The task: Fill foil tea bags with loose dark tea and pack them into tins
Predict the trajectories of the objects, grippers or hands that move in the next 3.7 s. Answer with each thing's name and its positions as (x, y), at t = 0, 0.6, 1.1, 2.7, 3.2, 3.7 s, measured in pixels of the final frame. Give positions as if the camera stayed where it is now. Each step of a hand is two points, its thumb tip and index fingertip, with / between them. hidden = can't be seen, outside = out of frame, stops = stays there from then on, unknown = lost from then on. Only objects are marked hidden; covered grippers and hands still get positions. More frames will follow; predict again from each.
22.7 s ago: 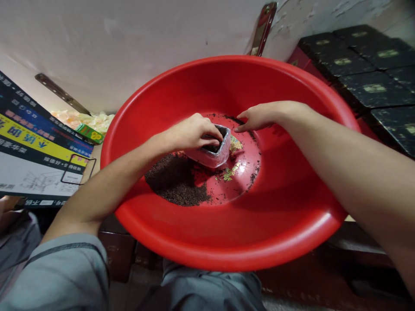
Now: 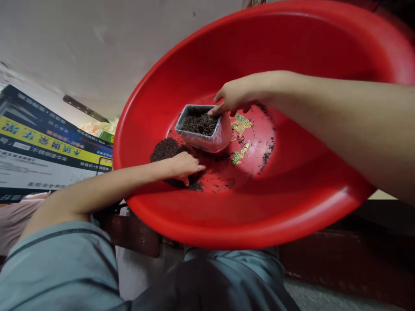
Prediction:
loose dark tea: (187, 174) (188, 176) (180, 135) (187, 172) (196, 177) (195, 171)
left hand: (185, 184)/(201, 169) (192, 177)/(190, 182) (190, 140)/(190, 143) (189, 185)/(199, 171) (194, 178)/(195, 185) (192, 174)/(197, 178)
right hand: (202, 117)/(215, 114) (201, 99)/(211, 86) (202, 103)/(211, 96) unknown

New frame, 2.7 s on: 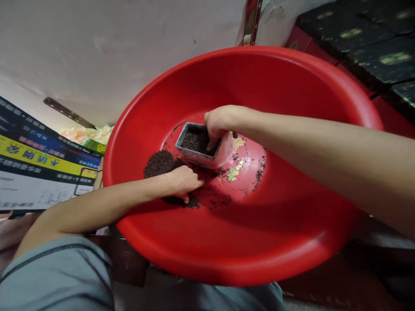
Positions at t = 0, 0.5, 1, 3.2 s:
loose dark tea: (184, 187) (192, 192) (191, 185) (170, 167)
left hand: (186, 201)/(196, 186) (190, 192)/(191, 200) (188, 189)/(194, 194) (166, 171)/(171, 173)

